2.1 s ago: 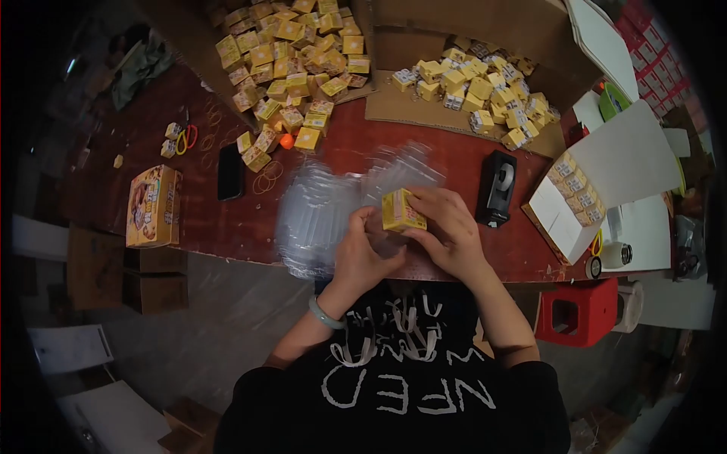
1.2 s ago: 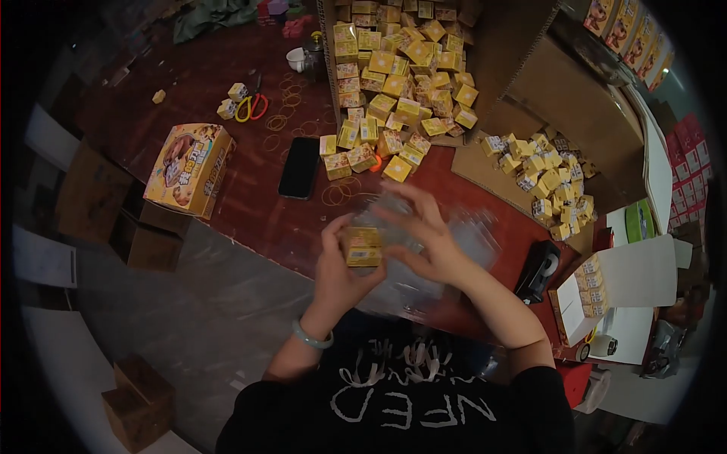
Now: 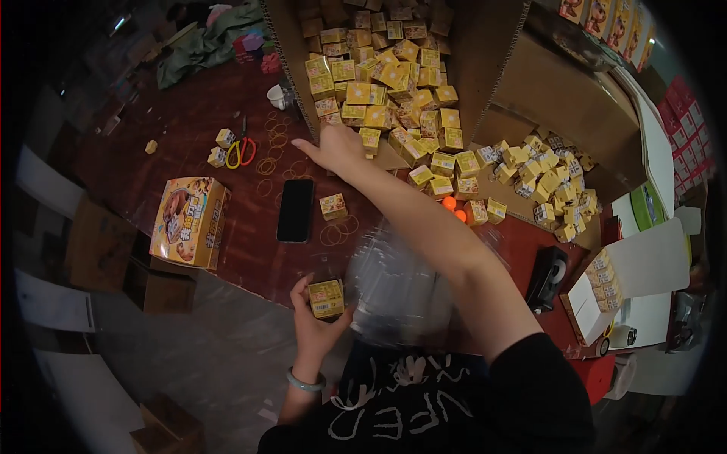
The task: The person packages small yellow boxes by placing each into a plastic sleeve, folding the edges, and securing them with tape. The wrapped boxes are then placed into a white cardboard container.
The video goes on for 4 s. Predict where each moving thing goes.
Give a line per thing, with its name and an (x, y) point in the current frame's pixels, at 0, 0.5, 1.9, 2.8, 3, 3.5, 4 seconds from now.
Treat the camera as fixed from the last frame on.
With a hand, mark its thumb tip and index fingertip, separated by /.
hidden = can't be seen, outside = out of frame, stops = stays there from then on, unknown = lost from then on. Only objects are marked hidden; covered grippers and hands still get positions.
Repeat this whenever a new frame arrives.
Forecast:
small yellow printed box: (326, 299) (323, 264) (450, 241) (467, 226) (464, 231) (480, 238) (492, 283)
clear plastic sleeve: (326, 295) (322, 258) (450, 238) (467, 224) (463, 228) (480, 235) (492, 279)
clear jar with dark lid: (291, 100) (291, 100) (279, 101) (199, 117) stops
white cup: (275, 96) (275, 96) (275, 96) (275, 96) (275, 96) (262, 105) (257, 115)
large cardboard carton of yellow boxes: (386, 74) (390, 67) (366, 37) (366, 37) (366, 37) (366, 37) (390, 57)
left hand: (354, 309)/(313, 276) (351, 274)/(313, 245) (278, 104)/(268, 98) (212, 119)/(192, 132) (256, 92)/(228, 81) (272, 110)/(246, 94) (319, 82)/(284, 54)
right hand: (303, 143)/(325, 140) (319, 146)/(329, 150) (439, 262)/(457, 225) (453, 244)/(476, 212) (448, 248)/(472, 216) (463, 258)/(486, 223) (476, 310)/(494, 266)

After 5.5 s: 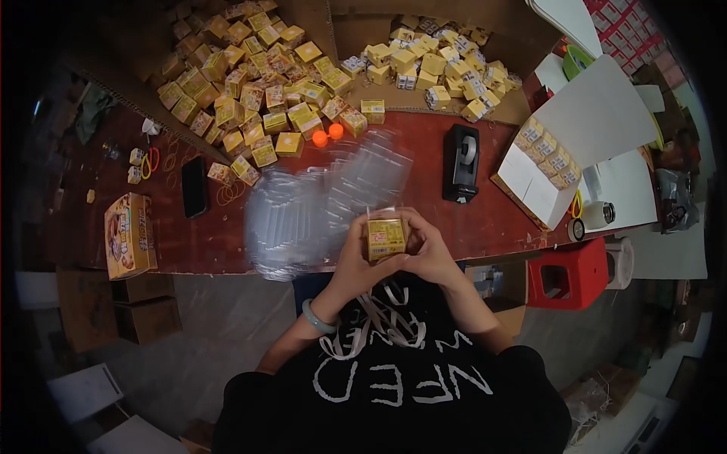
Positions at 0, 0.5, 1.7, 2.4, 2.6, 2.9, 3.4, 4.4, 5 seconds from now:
small yellow printed box: (386, 237) (395, 254) (413, 237) (434, 234) (441, 233) (452, 232) (458, 243) (391, 300) (344, 254)
clear plastic sleeve: (385, 232) (395, 252) (410, 256) (442, 245) (443, 244) (444, 243) (450, 248) (403, 299) (345, 246)
small yellow printed box: hidden hidden (416, 209) (416, 209) (416, 209) (416, 209) (416, 209) (416, 209) (393, 209)
left hand: (407, 261)/(381, 216) (409, 266)/(392, 224) (420, 238)/(413, 220) (440, 224)/(449, 211) (452, 229)/(458, 209) (463, 267)/(461, 217) (464, 276)/(462, 219) (405, 314)/(405, 273) (375, 265)/(332, 217)
right hand: (384, 260)/(384, 216) (407, 218)/(382, 213) (440, 202)/(447, 201) (461, 200)/(459, 201) (471, 211)/(469, 210) (493, 228)/(485, 208) (470, 238)/(461, 204) (427, 279)/(428, 287) (398, 242)/(374, 215)

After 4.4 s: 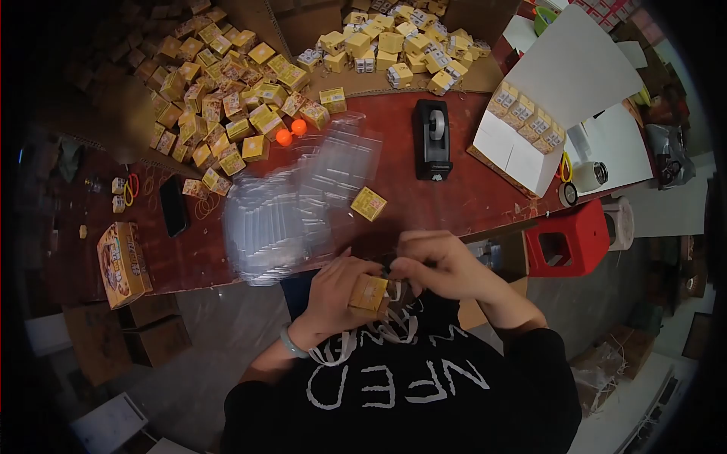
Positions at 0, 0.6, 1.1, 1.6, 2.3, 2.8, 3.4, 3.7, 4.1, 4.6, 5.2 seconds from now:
small yellow printed box: (368, 293) (312, 251) (318, 224) (333, 214) (326, 222) (331, 211) hidden hidden hidden hidden (358, 266)
clear plastic sleeve: (377, 292) (313, 244) (318, 218) (332, 209) (325, 216) (329, 206) (357, 228) (344, 223) (358, 225) (369, 222) (353, 246)
bundle of mini yellow cartons: (400, 75) (400, 75) (396, 75) (403, 96) (394, 99) (324, 139) (358, 222) (345, 218) (359, 220) (369, 218) (353, 234)
small yellow printed box: (368, 204) (364, 198) (377, 187) stops
left hand: (386, 305)/(377, 264) (347, 259)/(295, 216) (354, 228)/(301, 195) (366, 220)/(317, 187) (357, 227)/(314, 195) (359, 210)/(313, 185) (380, 224)/(334, 207) (382, 224)/(326, 199) (393, 223)/(329, 181) (402, 229)/(354, 188) (358, 245)/(355, 231)
right hand: (394, 270)/(399, 277) (375, 230)/(346, 207) (403, 79)/(386, 65) (405, 104)/(392, 85) (389, 91)/(392, 85) (334, 150)/(323, 113) (361, 192)/(346, 186) (354, 228)/(337, 201) (362, 221)/(351, 200) (375, 230)/(369, 219) (399, 213)/(400, 188)

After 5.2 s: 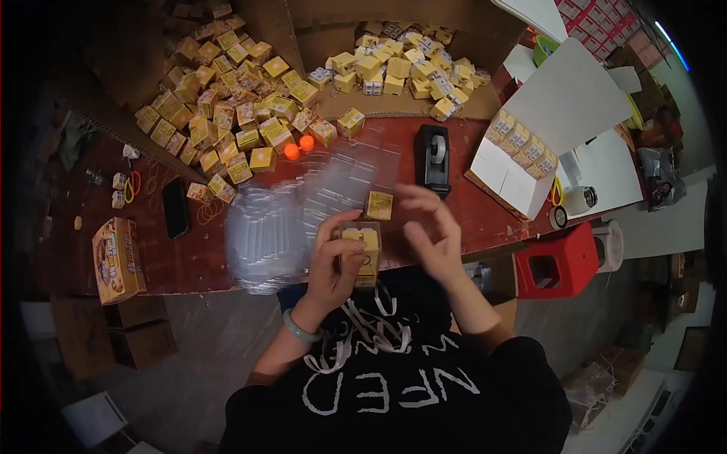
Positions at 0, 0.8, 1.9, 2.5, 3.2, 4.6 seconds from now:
small yellow printed box: (365, 276) hidden (418, 274) (428, 275) (456, 300) (532, 176)
clear plastic sleeve: (361, 257) hidden (428, 255) (438, 253) (465, 281) (535, 171)
bundle of mini yellow cartons: (361, 246) hidden (433, 244) (444, 243) (473, 269) (539, 166)
left hand: (366, 256)/(364, 243) (424, 238)/(421, 233) (448, 264)/(438, 231) (464, 267)/(457, 223) (453, 258)/(471, 224) (378, 190)/(344, 158)
right hand: (405, 228)/(407, 205) (437, 192)/(434, 189) (479, 227)/(473, 220) (459, 236)/(441, 212) (481, 298)/(466, 246) (364, 160)/(373, 133)

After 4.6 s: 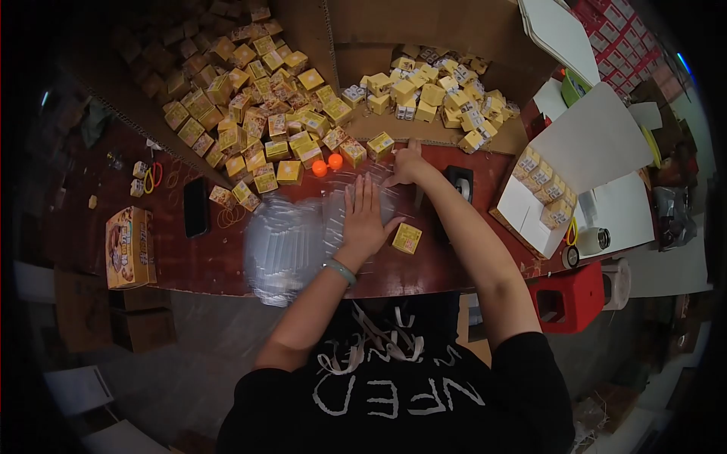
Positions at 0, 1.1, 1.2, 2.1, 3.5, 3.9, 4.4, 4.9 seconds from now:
small yellow printed box: (407, 238) (408, 235) (404, 198) (419, 182) (401, 254) (398, 256) (390, 252) (391, 267)
clear plastic sleeve: hidden hidden hidden (385, 275) (353, 256) (355, 262) (379, 271) (391, 270)
left hand: (401, 217)/(372, 181) (371, 278)/(336, 234) (385, 273)/(344, 229) (393, 283)/(381, 249) (379, 267)/(347, 228) (375, 276)/(346, 237) (393, 281)/(363, 238) (412, 282)/(383, 249)
right hand: (389, 184)/(401, 158) (409, 245)/(406, 219) (404, 208)/(404, 183) (402, 259)/(404, 222) (395, 263)/(415, 234) (395, 263)/(402, 235) (393, 270)/(390, 245) (402, 246)/(387, 237)

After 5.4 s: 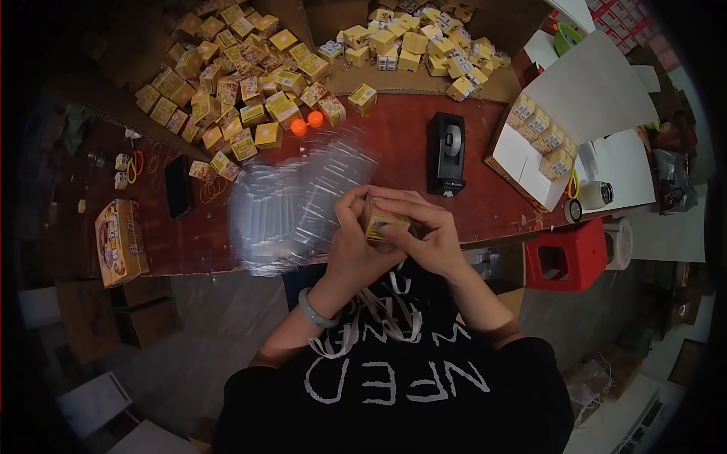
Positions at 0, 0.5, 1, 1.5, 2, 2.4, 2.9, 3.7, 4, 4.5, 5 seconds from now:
small yellow printed box: (386, 225) (387, 225) (431, 217) (440, 216) (449, 215) (454, 233) (451, 239) (404, 255) (371, 229) (350, 213) (341, 233)
clear plastic sleeve: (385, 227) (386, 228) (427, 231) (444, 228) (439, 227) (444, 242) (447, 241) (415, 247) (376, 227) (354, 210) (342, 228)
bundle of mini yellow cartons: (460, 89) (460, 89) (460, 89) (460, 89) (460, 89) (460, 89) (460, 89) (460, 89) (460, 89) (461, 54) (399, 210)
left hand: (407, 242)/(364, 186) (405, 243)/(364, 188) (431, 224)/(430, 195) (434, 223)/(445, 207) (451, 234)/(449, 198) (455, 249)/(458, 207) (462, 265)/(456, 212) (419, 266)/(414, 228) (393, 242)/(373, 209) (378, 224)/(351, 194) (368, 237)/(321, 199)
right hand: (382, 236)/(378, 202) (394, 210)/(379, 199) (454, 197)/(456, 191) (457, 186)/(452, 185) (491, 207)/(490, 199) (477, 226)/(458, 190) (459, 246)/(445, 188) (425, 224)/(436, 230) (432, 79)/(439, 68) (452, 62)/(493, 41) (388, 229)/(409, 196)

